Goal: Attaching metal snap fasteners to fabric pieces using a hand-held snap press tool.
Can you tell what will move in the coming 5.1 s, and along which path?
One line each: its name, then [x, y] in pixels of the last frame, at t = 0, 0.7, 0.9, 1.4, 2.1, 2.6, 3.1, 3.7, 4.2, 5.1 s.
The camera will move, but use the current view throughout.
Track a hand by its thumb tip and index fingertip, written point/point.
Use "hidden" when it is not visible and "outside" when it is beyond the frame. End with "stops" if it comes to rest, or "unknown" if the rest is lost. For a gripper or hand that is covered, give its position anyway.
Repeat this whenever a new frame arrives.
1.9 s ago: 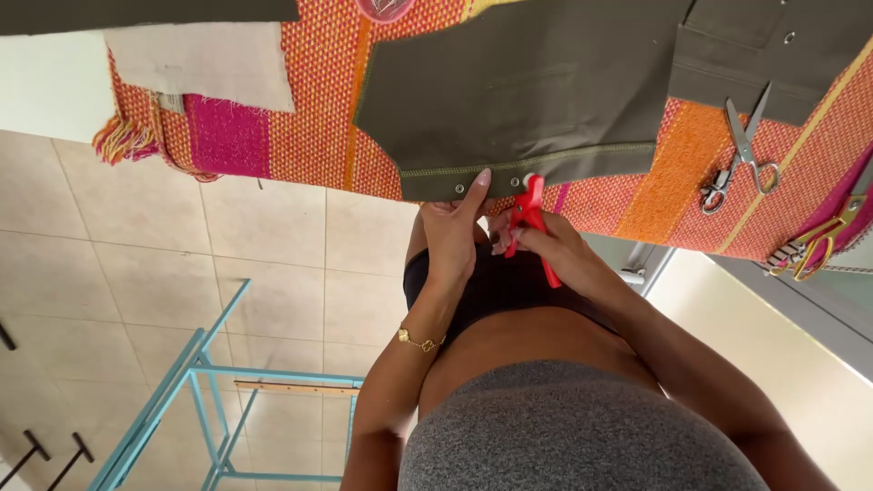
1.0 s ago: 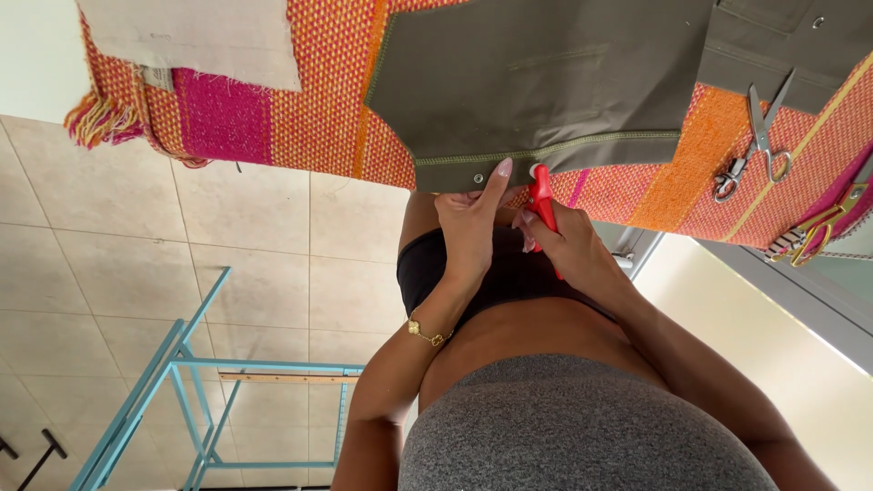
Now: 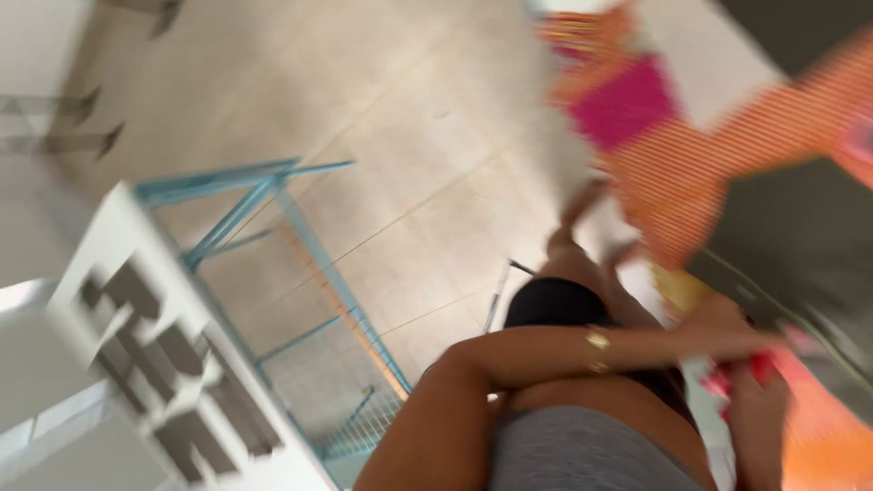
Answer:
red snap press pliers: [757, 366] [786, 443] [752, 430] [777, 483] [790, 357] [809, 344] [793, 350] [818, 343] [763, 373] outside
olive fabric panel with pocket and snaps along hem: [798, 252] outside outside outside [866, 262] outside outside outside outside outside
left hand: [808, 351]/[770, 369] [793, 332]/[785, 323] [824, 327]/[810, 313] [823, 322]/[809, 329] [770, 302]/[771, 299] [793, 310]/[788, 292] [823, 303]/[815, 284] [791, 310]/[788, 305] [861, 322]/[831, 303] [847, 303]/[830, 289]
right hand: [736, 369]/[719, 370] [762, 461]/[787, 442] [756, 463]/[765, 436] outside/[745, 423] [769, 352]/[735, 347] [783, 347]/[774, 371] [773, 341]/[771, 377] [783, 312]/[778, 359] [742, 368]/[739, 395] [871, 454]/outside

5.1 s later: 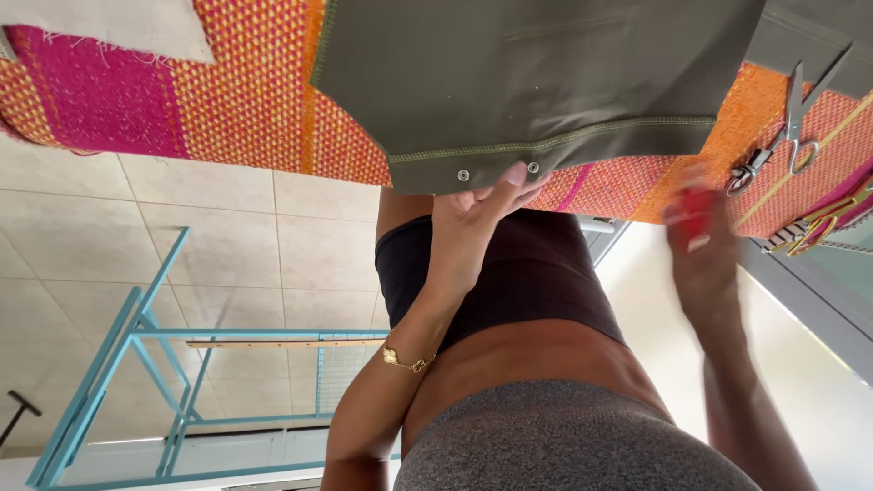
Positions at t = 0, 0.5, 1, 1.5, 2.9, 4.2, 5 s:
red snap press pliers: [693, 214] [815, 146] [827, 133] stops
olive fabric panel with pocket and snaps along hem: [532, 68] [546, 70] [546, 68] [542, 68] [541, 74] [583, 312] outside
left hand: [524, 173]/[517, 141] [549, 172]/[535, 192] [537, 166]/[542, 196] [533, 163]/[537, 158] [433, 162]/[460, 190] [530, 412]/[486, 436] outside
right hand: [675, 209]/[680, 197] [777, 149]/outside [572, 162]/[563, 130] [571, 157]/[554, 129] [546, 173]/[530, 158] [762, 369]/[755, 341] outside

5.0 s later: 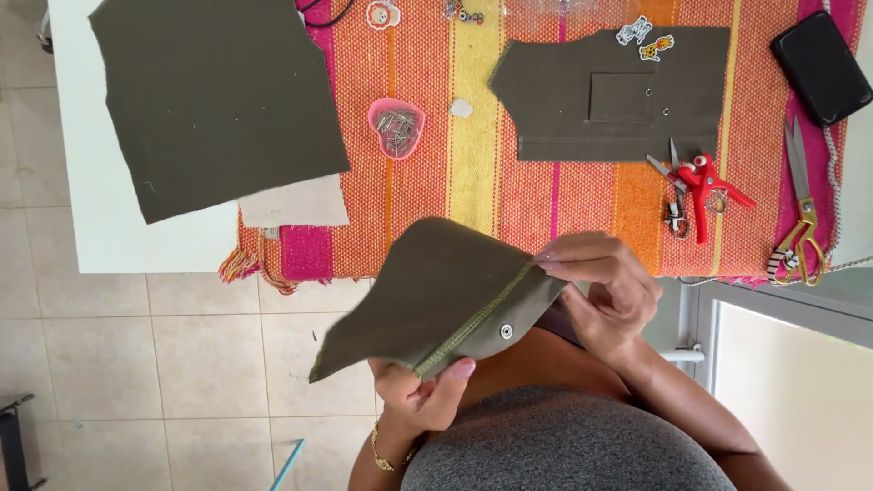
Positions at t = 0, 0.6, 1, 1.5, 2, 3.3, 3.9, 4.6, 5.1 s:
red snap press pliers: [707, 184] [707, 184] [707, 184] [707, 184] [707, 184] [585, 217] [569, 226] [570, 228] [575, 231]
olive fabric panel with pocket and snaps along hem: [443, 293] [499, 179] [497, 187] [500, 182] [499, 185] [479, 228] [479, 221] stops
left hand: [463, 355]/[417, 400] [512, 188]/[519, 151] [531, 207]/[543, 174] [546, 209]/[566, 174] [591, 170]/[575, 122] [530, 237]/[545, 231] [542, 252]/[546, 252] [554, 242]/[556, 239] [545, 217]/[545, 215]
right hand: [561, 275]/[554, 273] [567, 196]/[556, 194] [547, 236]/[546, 246] [607, 240]/[586, 249] [674, 219]/[727, 171] [583, 234]/[574, 233] [568, 240]/[580, 255] [572, 244]/[601, 254] [584, 248]/[594, 250]

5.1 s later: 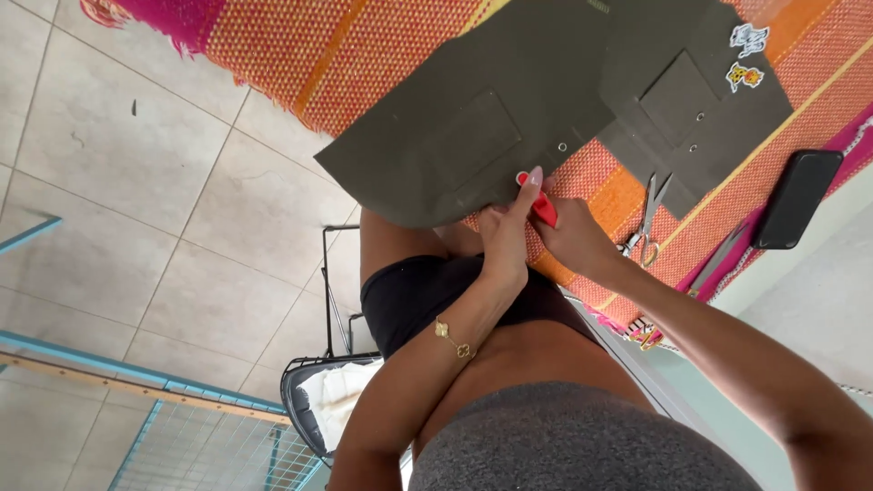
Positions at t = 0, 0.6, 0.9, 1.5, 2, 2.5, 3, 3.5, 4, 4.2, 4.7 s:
red snap press pliers: [540, 203] [541, 197] [546, 206] [549, 198] [546, 207] [539, 213] [534, 217] [544, 209] [539, 205] [543, 205] [713, 230]
olive fabric panel with pocket and snaps along hem: [467, 120] [471, 123] [475, 121] [473, 123] [469, 125] [467, 129] [468, 125] [483, 125] [479, 121] [485, 122] [501, 127]
left hand: [545, 176]/[537, 171] [552, 168]/[546, 174] [520, 176]/[525, 180] [518, 179]/[513, 168] [560, 180]/[540, 171] [516, 171]/[499, 155] [535, 188]/[516, 166] [543, 174]/[534, 174] [504, 171]/[492, 167] [526, 172]/[496, 167] [556, 190]/[523, 161]
right hand: [538, 227]/[545, 234] [541, 220]/[542, 238] [523, 217]/[521, 230] [532, 217]/[554, 246] [544, 228]/[552, 238] [517, 232]/[527, 259] [530, 237]/[538, 249] [525, 228]/[533, 248] [524, 224]/[537, 249] [524, 218]/[536, 242] [690, 231]/[726, 231]

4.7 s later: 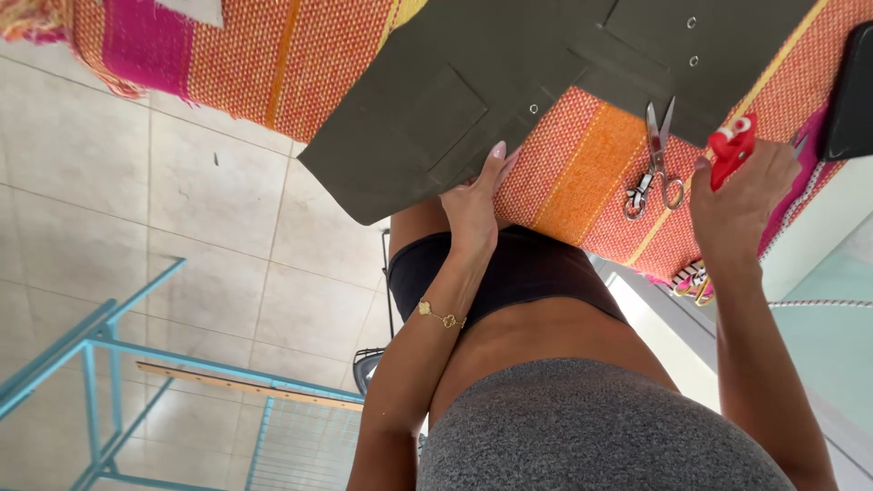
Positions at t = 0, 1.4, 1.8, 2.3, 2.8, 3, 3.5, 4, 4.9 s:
olive fabric panel with pocket and snaps along hem: [436, 98] [459, 83] [513, 39] [497, 46] [509, 39] [507, 30] [510, 54] [504, 44] [503, 38]
left hand: [502, 146]/[476, 125] [436, 229]/[475, 196] [490, 32]/outside [566, 34]/outside [539, 14]/outside [530, 84]/[582, 46] outside outside [599, 24]/outside
right hand: [706, 158]/[745, 148] [536, 84]/[555, 121] outside [495, 150]/[525, 108] [513, 221]/[518, 192] [495, 160]/[515, 121] [552, 228]/[530, 215] outside/[645, 473] [541, 103]/[542, 114]

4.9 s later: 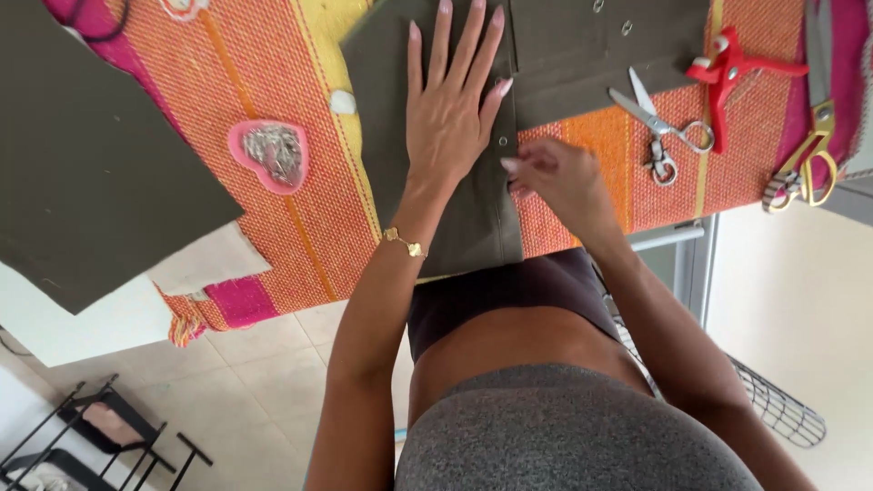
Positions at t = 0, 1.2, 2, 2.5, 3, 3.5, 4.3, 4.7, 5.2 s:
olive fabric panel with pocket and snaps along hem: [443, 143] [440, 145] [437, 147] [445, 154] [517, 199] [480, 216] [433, 228] [461, 212] [469, 202]
left hand: [512, 76]/[500, 12] [497, 70]/[495, 21] [533, 228]/[540, 178] [501, 64]/[474, 12] [402, 153]/[369, 164] [448, 207]/[455, 175] [445, 197]/[423, 171] [454, 209]/[416, 162] [421, 187]/[376, 147]
right hand: [508, 164]/[517, 165] [504, 176]/[517, 188] [522, 238]/[521, 232] [514, 266]/[545, 273] [691, 140]/[693, 136] [480, 195]/[456, 169] [442, 227]/[441, 179] [442, 222]/[447, 164] [529, 183]/[567, 126]

